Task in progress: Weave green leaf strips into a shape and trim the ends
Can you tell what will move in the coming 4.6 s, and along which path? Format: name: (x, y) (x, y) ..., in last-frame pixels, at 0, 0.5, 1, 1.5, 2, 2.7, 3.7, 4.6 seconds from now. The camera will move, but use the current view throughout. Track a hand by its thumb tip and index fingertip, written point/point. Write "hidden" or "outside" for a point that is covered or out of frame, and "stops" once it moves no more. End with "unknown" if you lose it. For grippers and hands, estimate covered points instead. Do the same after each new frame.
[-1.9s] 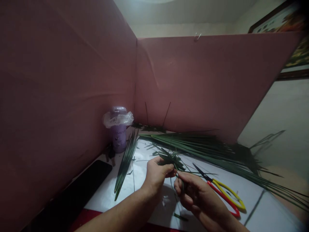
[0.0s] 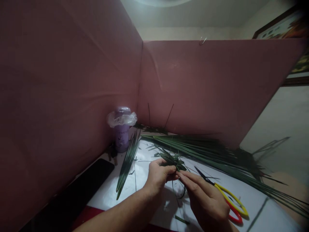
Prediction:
left hand: (180, 168)/(174, 165) (180, 168)/(175, 165) (180, 170)/(176, 166) (180, 170)/(177, 167) (181, 170)/(178, 166) (181, 170)/(177, 166) (184, 173)/(180, 169) (184, 170)/(180, 167)
right hand: (189, 184)/(178, 177) (194, 179)/(185, 172) (192, 177)/(185, 170) (187, 174)/(185, 172) (188, 173)/(186, 173) (187, 173)/(186, 173) (186, 176)/(184, 175) (186, 177)/(183, 175)

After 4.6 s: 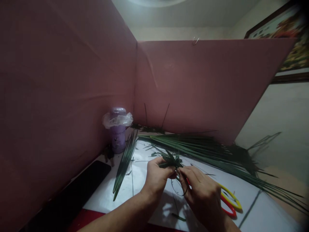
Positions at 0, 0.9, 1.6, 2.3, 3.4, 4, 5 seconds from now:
woven green leaf figure: (172, 161) (171, 159) (189, 165) (180, 160) (180, 162) (180, 164) (181, 177)
left hand: (179, 168)/(176, 165) (173, 161)/(171, 160) (189, 187)/(189, 167) (170, 153)/(169, 152) (177, 165)/(177, 167) (176, 168)/(176, 168) (177, 180)/(178, 182)

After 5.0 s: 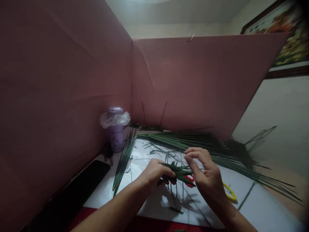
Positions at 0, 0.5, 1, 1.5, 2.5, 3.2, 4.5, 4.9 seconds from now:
woven green leaf figure: (178, 172) (174, 173) (177, 179) (174, 177) (178, 179) (179, 181) (181, 185) (179, 173)
left hand: (174, 175)/(174, 177) (172, 173)/(176, 176) (172, 178)/(173, 179) (172, 175)/(175, 176) (179, 180)/(179, 184) (184, 178)/(178, 180) (186, 183)/(180, 184) (180, 168)/(176, 173)
right hand: (187, 158)/(186, 161) (177, 166)/(178, 171) (197, 149)/(197, 151) (176, 168)/(177, 172) (183, 159)/(185, 165) (179, 165)/(182, 171) (181, 163)/(185, 169) (195, 150)/(189, 151)

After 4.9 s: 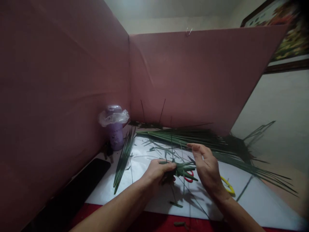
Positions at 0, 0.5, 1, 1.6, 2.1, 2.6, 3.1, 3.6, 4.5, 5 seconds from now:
woven green leaf figure: (179, 169) (170, 160) (169, 162) (176, 156) (177, 156) (177, 156) (178, 156) (172, 159) stops
left hand: (179, 164)/(176, 169) (171, 156)/(169, 157) (168, 151)/(164, 146) (175, 163)/(182, 164) (174, 163)/(182, 162) (176, 167)/(185, 168) (174, 167)/(185, 168) (167, 148)/(167, 156) (174, 161)/(168, 157) (173, 162)/(169, 156)
right hand: (193, 147)/(188, 148) (173, 158)/(174, 161) (170, 164)/(172, 164) (174, 158)/(174, 157) (176, 158)/(175, 157) (176, 159)/(176, 161) (178, 158)/(177, 160) (174, 161)/(173, 161) stops

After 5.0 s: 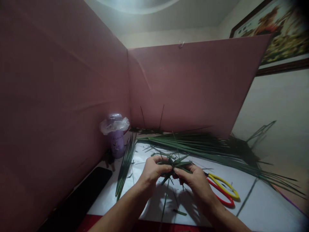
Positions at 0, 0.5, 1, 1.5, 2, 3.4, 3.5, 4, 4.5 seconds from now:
woven green leaf figure: (173, 166) (173, 166) (173, 165) (173, 165) (173, 166) (167, 158) stops
left hand: (174, 168)/(170, 162) (174, 165)/(169, 161) (175, 168)/(170, 162) (174, 166)/(169, 161) (173, 168)/(168, 161) (166, 158)/(159, 155) stops
right hand: (174, 168)/(174, 168) (174, 169)/(174, 170) (174, 168)/(173, 169) (174, 168)/(173, 169) (174, 169)/(173, 169) (167, 176)/(171, 181) stops

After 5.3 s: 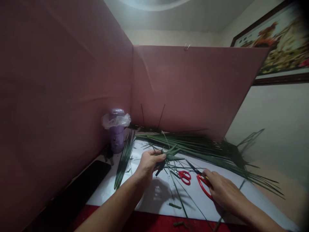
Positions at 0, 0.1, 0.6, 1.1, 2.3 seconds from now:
large scissors with red and yellow handles: (204, 180) (202, 179) (188, 187) (192, 187) (192, 186)
left hand: (168, 155)/(162, 154) (168, 155)/(162, 154) (163, 151)/(158, 148) (168, 155)/(162, 152) (169, 158)/(165, 156)
right hand: (211, 187)/(204, 181) (211, 187)/(202, 178) (192, 206)/(181, 186) (189, 195)/(187, 186) (198, 195)/(187, 187)

